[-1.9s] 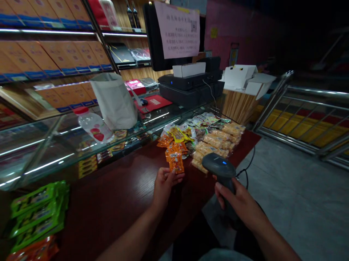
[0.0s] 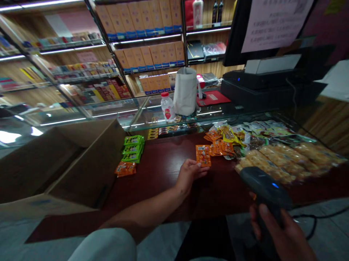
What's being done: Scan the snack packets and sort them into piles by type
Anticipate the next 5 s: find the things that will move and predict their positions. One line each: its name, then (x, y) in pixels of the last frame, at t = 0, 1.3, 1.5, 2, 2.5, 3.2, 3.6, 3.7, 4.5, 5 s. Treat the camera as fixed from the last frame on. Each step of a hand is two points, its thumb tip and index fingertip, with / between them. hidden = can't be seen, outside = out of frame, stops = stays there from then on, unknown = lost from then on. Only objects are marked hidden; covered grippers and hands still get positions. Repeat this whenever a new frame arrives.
gray handheld barcode scanner: (266, 197) (267, 196) (268, 196) (269, 194) (285, 195) (276, 190) (271, 181) (269, 180) (256, 153) (236, 170)
small orange snack packet: (203, 156) (127, 166) (128, 167) (134, 162) (134, 162) (134, 162) hidden hidden hidden hidden
small orange snack packet: hidden hidden hidden hidden (215, 144) (220, 144) (235, 173) (236, 175) (215, 153) (211, 154)
left hand: (203, 163)/(196, 164) (131, 168)/(130, 162) (130, 168)/(131, 163) (142, 165)/(144, 166) (220, 146)/(215, 145) (217, 146)/(215, 151) (231, 177)/(221, 180) (233, 181)/(223, 184) (214, 161)/(209, 164) (210, 159)/(205, 162)
right hand: (260, 204)/(253, 207) (261, 205)/(252, 213) (263, 205)/(253, 211) (264, 204)/(255, 212) (276, 200)/(270, 214) (270, 198)/(261, 206) (260, 185)/(257, 190) (256, 183)/(255, 187) (244, 158)/(244, 164) (230, 173)/(230, 181)

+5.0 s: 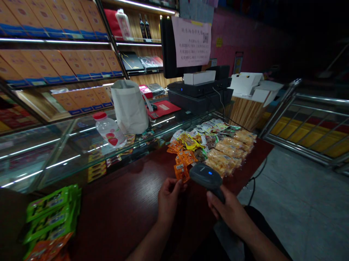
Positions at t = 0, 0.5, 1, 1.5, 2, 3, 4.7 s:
gray handheld barcode scanner: (209, 182) (210, 183) (211, 186) (213, 186) (220, 190) (226, 193) (240, 176)
small orange snack packet: (182, 173) (182, 173) (182, 172) (182, 174) (124, 233) outside hidden
left hand: (182, 180)/(178, 185) (184, 180)/(179, 185) (184, 180)/(181, 183) (185, 181)/(180, 185) (127, 248)/(123, 257) (43, 260)/(42, 260) (195, 183)/(196, 181)
right hand: (206, 190)/(208, 195) (205, 192)/(205, 190) (207, 194)/(208, 193) (211, 197)/(213, 200) (219, 206)/(222, 216) (227, 209)/(230, 219) (239, 182)/(231, 186)

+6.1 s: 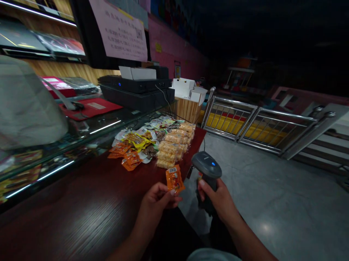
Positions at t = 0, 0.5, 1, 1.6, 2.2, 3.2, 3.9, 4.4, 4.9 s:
gray handheld barcode scanner: (208, 172) (200, 184) (197, 184) (204, 182) (221, 184) hidden (209, 171) (210, 172) (215, 164)
small orange snack packet: (174, 179) (169, 175) (167, 175) (170, 176) outside hidden hidden hidden hidden
small orange snack packet: hidden hidden hidden hidden hidden hidden (129, 163) (135, 150) (186, 163)
left hand: (178, 190)/(171, 195) (172, 186)/(165, 191) (170, 184)/(165, 190) (172, 185)/(166, 189) outside unknown
right hand: (198, 180)/(200, 182) (197, 195)/(198, 203) (195, 193)/(197, 201) (203, 192)/(203, 198) (221, 196)/(221, 205) unknown

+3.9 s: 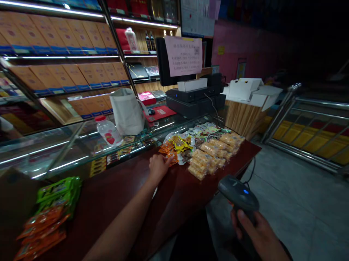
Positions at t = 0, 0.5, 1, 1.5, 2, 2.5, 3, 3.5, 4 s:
gray handheld barcode scanner: (240, 200) (242, 202) (251, 196) (247, 203) (246, 204) (246, 206) (249, 207) (253, 213) (247, 213)
small orange snack packet: (170, 158) (173, 151) (216, 178) stops
left hand: (171, 158)/(167, 163) (173, 153)/(172, 159) (214, 183)/(209, 184) (216, 188)/(209, 188) stops
right hand: (237, 210)/(235, 225) (240, 207)/(238, 221) (251, 200)/(240, 210) (255, 210)/(242, 227) (254, 211)/(241, 227) (253, 212)/(240, 228) (257, 214)/(243, 230) (261, 222)/(246, 237) (252, 223)/(240, 235)

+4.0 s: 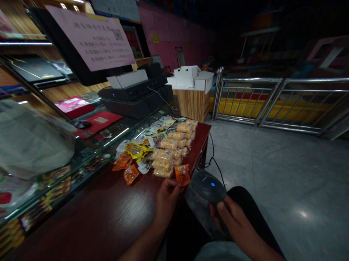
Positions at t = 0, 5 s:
left hand: (182, 183)/(177, 187) (127, 170)/(127, 177)

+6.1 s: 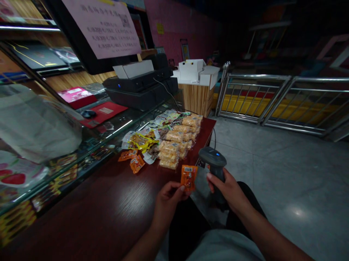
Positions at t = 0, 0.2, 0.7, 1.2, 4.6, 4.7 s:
gray handheld barcode scanner: (214, 165) (215, 173) (207, 181) (208, 182) hidden (226, 178)
small orange snack packet: (189, 178) (185, 176) (182, 173) (182, 172) hidden hidden
small orange snack packet: (137, 164) (137, 164) (137, 164) (137, 164) (132, 170) (136, 171)
left hand: (186, 186)/(184, 190) (184, 184)/(181, 187) (182, 184)/(180, 186) (182, 184)/(180, 186) (132, 177)/(133, 173) (136, 179)/(136, 172)
right hand: (207, 173)/(208, 171) (213, 179)/(210, 185) (207, 188)/(208, 200) (208, 189)/(210, 202) unknown

